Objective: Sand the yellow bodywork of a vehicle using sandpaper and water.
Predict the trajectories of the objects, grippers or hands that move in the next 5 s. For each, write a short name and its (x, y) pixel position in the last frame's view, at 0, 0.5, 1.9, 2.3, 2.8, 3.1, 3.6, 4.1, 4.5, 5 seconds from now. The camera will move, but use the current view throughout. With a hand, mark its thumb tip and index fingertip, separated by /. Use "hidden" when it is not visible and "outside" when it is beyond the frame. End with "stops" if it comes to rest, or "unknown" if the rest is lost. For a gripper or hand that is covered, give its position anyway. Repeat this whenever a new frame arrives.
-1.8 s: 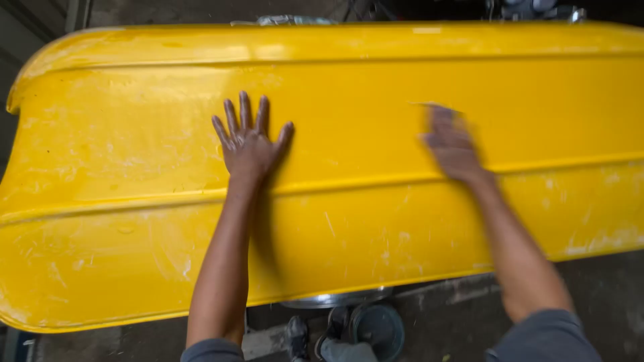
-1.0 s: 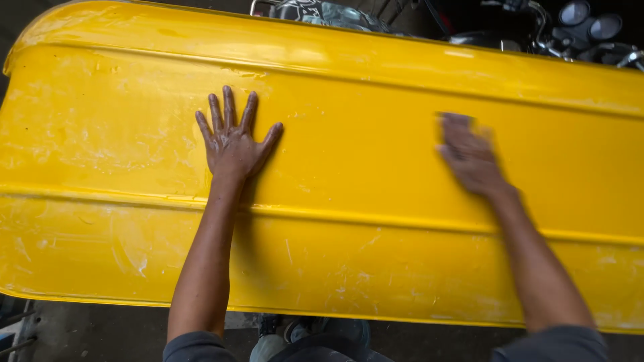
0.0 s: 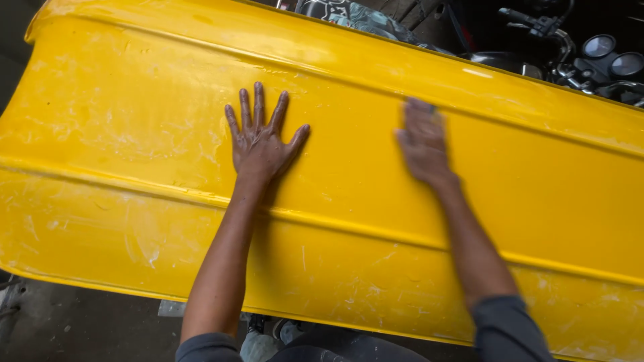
dark grey folded sandpaper: (422, 116) (394, 117) (382, 202) (331, 197) (357, 215) (329, 199) (298, 173) (379, 169) (390, 185) (470, 197)
left hand: (306, 130)/(283, 91) (307, 126)/(283, 89) (273, 152)/(258, 122) (255, 183)/(242, 149) (250, 180)/(238, 150) (251, 177)/(236, 148) (234, 168)/(220, 139) (259, 142)/(240, 105) (265, 132)/(252, 95) (266, 130)/(251, 93)
right hand: (399, 134)/(408, 105) (370, 137)/(386, 106) (383, 231)/(370, 208) (332, 229)/(317, 207) (355, 241)/(342, 219) (328, 228)/(316, 206) (290, 204)/(283, 177) (348, 176)/(375, 161) (364, 180)/(396, 172) (444, 196)/(471, 181)

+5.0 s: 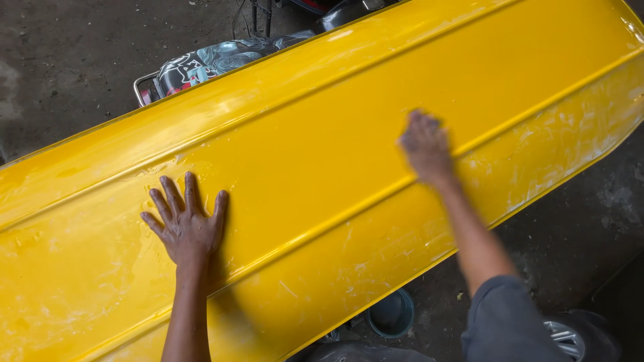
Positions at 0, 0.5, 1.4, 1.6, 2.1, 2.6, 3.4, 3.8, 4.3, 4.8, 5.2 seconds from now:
dark grey folded sandpaper: (423, 129) (494, 86) (480, 59) (430, 90) (386, 98) (384, 116) (303, 155) (300, 166) (360, 177) (350, 199) (361, 202)
left hand: (223, 197)/(187, 175) (223, 207)/(186, 187) (221, 213)/(181, 192) (220, 214)/(181, 191) (215, 210)/(177, 188) (217, 211)/(179, 188) (203, 216)/(176, 193) (195, 218)/(168, 194) (194, 218)/(167, 194) (192, 220)/(164, 196) (191, 222)/(162, 198)
right hand: (403, 142)/(414, 116) (454, 93)/(470, 73) (458, 69)/(470, 44) (422, 108)/(422, 79) (376, 122)/(377, 91) (367, 132)/(368, 103) (299, 183)/(290, 151) (301, 194)/(288, 162) (353, 208)/(345, 174) (347, 227)/(328, 204) (359, 230)/(339, 211)

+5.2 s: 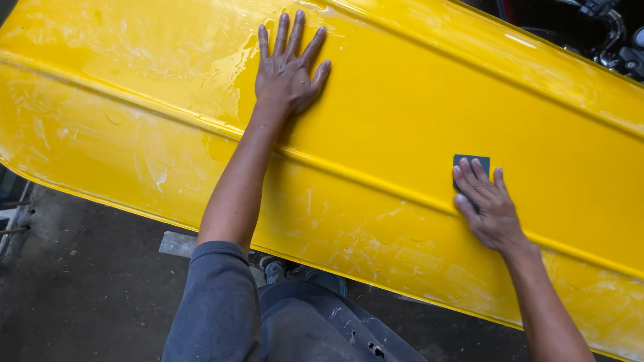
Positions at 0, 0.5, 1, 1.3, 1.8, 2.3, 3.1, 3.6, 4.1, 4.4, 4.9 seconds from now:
dark grey folded sandpaper: (471, 172) (419, 168) (424, 113) (508, 132) (519, 106) (539, 105) (474, 116) (491, 137) (522, 149) (410, 123) (460, 155)
left hand: (328, 65)/(322, 26) (326, 64)/(320, 25) (328, 60)/(322, 22) (326, 57)/(319, 18) (326, 58)/(319, 19) (324, 57)/(317, 18) (327, 54)/(316, 17) (334, 46)/(325, 11) (363, 82)/(366, 40) (369, 94)/(374, 53) (384, 110)/(394, 75)
right hand: (446, 193)/(442, 164) (413, 198)/(405, 171) (390, 141)/(414, 106) (473, 146)/(497, 119) (480, 110)/(502, 88) (490, 100)/(514, 81) (443, 131)/(467, 103) (460, 138)/(483, 116) (480, 131)/(512, 122) (393, 144)/(423, 121) (449, 176)/(452, 150)

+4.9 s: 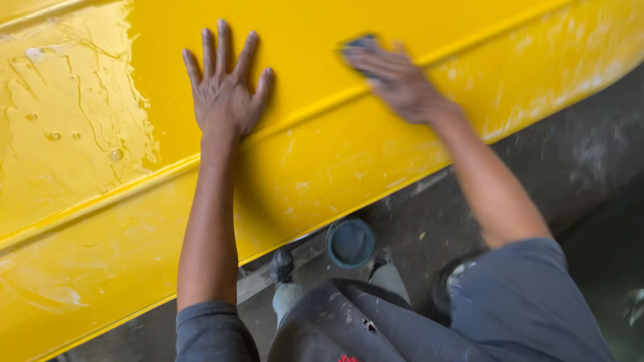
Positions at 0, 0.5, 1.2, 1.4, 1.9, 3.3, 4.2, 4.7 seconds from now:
dark grey folded sandpaper: (364, 56) (401, 42) (497, 1) (319, 83) (253, 108) outside outside outside
left hand: (269, 71)/(252, 32) (272, 72)/(227, 49) (274, 106)/(243, 86) (276, 111)/(250, 91) (239, 127)/(200, 118) (323, 38)/(268, 34) (325, 40)/(269, 36) (313, 37)/(260, 36)
right hand: (369, 82)/(355, 57) (421, 65)/(394, 49) (498, 37)/(474, 20) (359, 98)/(327, 92) (293, 125)/(258, 118) outside outside outside

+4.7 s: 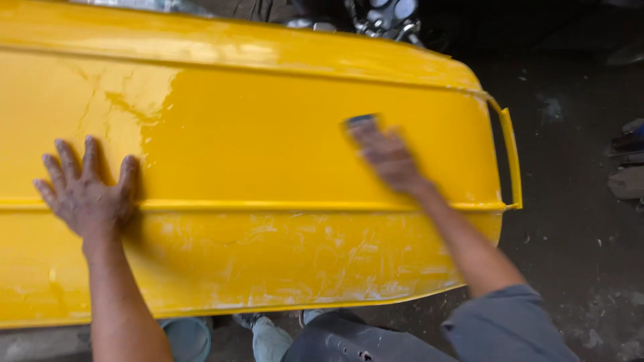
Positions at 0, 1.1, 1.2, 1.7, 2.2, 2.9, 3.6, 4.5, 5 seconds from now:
dark grey folded sandpaper: (363, 130) (256, 165) (283, 161) (227, 152) (170, 175) (17, 120) (154, 154) (161, 114) (139, 115)
left hand: (131, 160)/(88, 140) (88, 190)/(54, 164) (86, 189)/(45, 163) (64, 186)/(10, 163) (60, 190)/(9, 169) (49, 191)/(8, 172) (52, 183)/outside (54, 192)/outside (29, 191)/outside
right hand: (369, 154)/(364, 130) (249, 182)/(235, 146) (273, 183)/(260, 146) (221, 177)/(205, 137) (174, 198)/(151, 160) (48, 151)/(19, 112) (154, 175)/(124, 137) (172, 138)/(152, 100) (153, 145)/(137, 107)

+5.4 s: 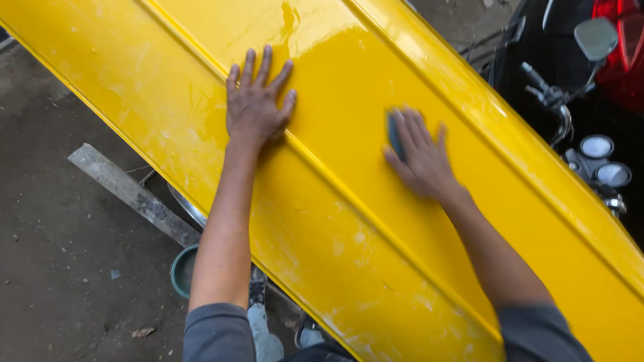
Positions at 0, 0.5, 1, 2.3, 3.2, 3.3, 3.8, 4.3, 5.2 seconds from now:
dark grey folded sandpaper: (402, 133) (376, 123) (400, 96) (267, 97) (316, 117) (301, 94) (297, 50) (374, 123) (341, 122)
left hand: (292, 94)/(288, 62) (299, 98)/(292, 62) (298, 102)/(291, 64) (223, 83)/(198, 54) (238, 82)/(198, 48) (243, 85)/(205, 51) (252, 84)/(210, 47) (248, 83)/(207, 46) (321, 117)/(322, 109)
right hand: (391, 153)/(404, 114) (369, 151)/(378, 111) (387, 119)/(399, 82) (280, 130)/(274, 89) (320, 143)/(315, 103) (304, 122)/(302, 85) (296, 83)/(299, 43) (372, 143)/(374, 104) (389, 109)/(348, 105)

